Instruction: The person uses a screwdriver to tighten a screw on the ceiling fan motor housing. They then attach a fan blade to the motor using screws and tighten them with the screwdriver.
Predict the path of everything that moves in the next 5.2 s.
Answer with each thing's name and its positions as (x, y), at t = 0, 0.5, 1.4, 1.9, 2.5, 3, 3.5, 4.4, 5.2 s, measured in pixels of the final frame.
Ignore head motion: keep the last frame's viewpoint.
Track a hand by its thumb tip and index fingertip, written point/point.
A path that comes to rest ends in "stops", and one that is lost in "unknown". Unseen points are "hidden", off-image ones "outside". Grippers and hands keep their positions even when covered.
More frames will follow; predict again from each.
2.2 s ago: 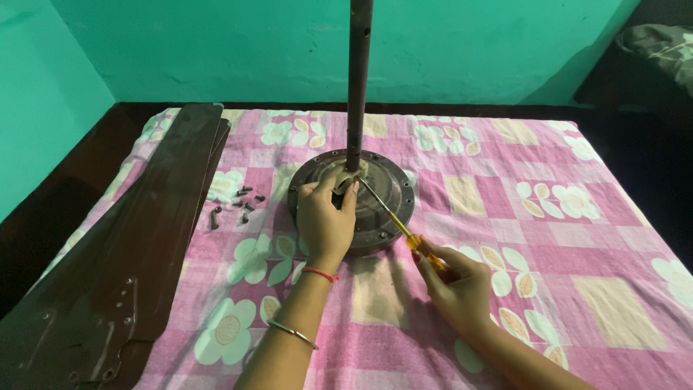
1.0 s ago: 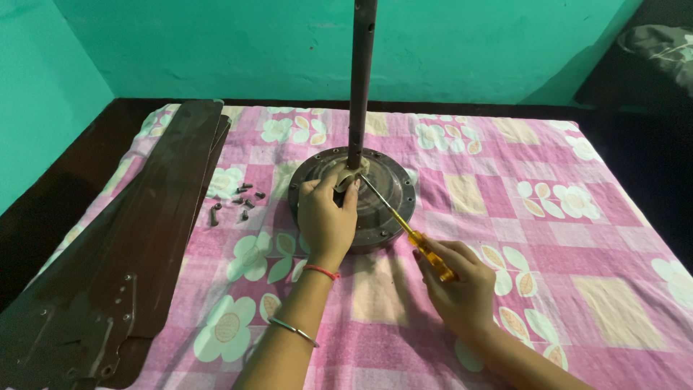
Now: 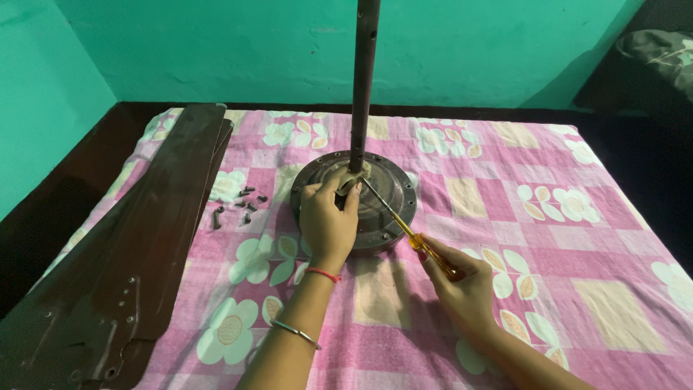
yellow-handled screwdriver: (416, 241) (414, 243) (411, 246) (414, 244) (413, 246) (416, 239) (415, 240) (463, 250) (447, 271)
left hand: (358, 188)/(351, 167) (359, 188)/(351, 167) (359, 189)/(351, 169) (360, 190)/(353, 167) (359, 188)/(356, 169) (359, 187)/(354, 168) (360, 188)/(354, 169) (359, 188)/(342, 164) (305, 180)/(298, 174)
right hand: (425, 261)/(424, 238) (416, 262)/(419, 238) (407, 268)/(414, 244) (414, 261)/(416, 237) (416, 264)/(415, 244) (418, 257)/(418, 234) (418, 258)/(418, 240) (460, 263)/(457, 242) (454, 254)/(453, 247)

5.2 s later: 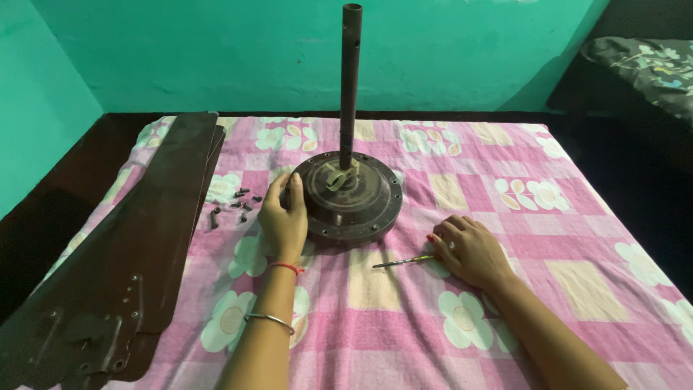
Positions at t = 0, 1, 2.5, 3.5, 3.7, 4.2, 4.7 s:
yellow-handled screwdriver: (431, 257) (471, 228) stops
left hand: (296, 177)/(289, 172) (283, 188)/(286, 176) (293, 169)/(290, 160) (338, 186)/(327, 161) (342, 188)/(324, 162) (340, 184)/(309, 159) (337, 187)/(319, 162)
right hand: (437, 241)/(436, 235) (478, 204)/(484, 227) (389, 188)/(407, 162) (364, 191)/(353, 163) (362, 172)/(359, 159) (327, 91)/(349, 128) (326, 103)/(334, 127)

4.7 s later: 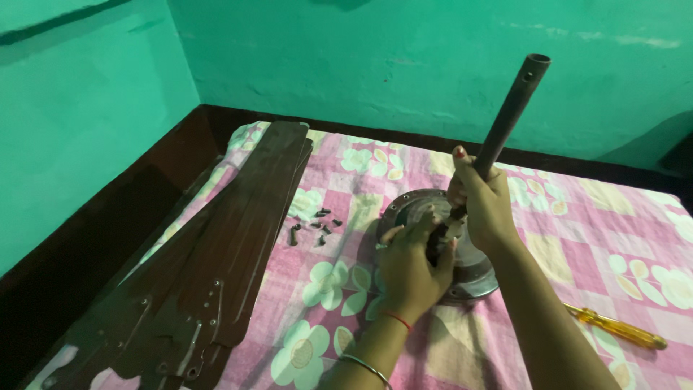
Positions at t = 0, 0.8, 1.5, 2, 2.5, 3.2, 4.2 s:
ceiling fan motor with downrod: (444, 241) (453, 246) (453, 243) (453, 243) (453, 243) (459, 247) (458, 250)
long dark bolt: (293, 234) (293, 234) (309, 203) (322, 177) (443, 209) hidden hidden
left hand: (452, 242)/(437, 212) (404, 222)/(401, 200) (299, 228)/(288, 227) (322, 187)/(319, 182) (441, 211)/(440, 201) (456, 212)/(457, 190) (453, 232)/(461, 214)
right hand: (461, 153)/(463, 178) (450, 205)/(496, 176) (307, 232)/(296, 229) (352, 229)/(346, 211) (499, 221)/(499, 205) (491, 225)/(488, 212) (489, 222)/(487, 208)

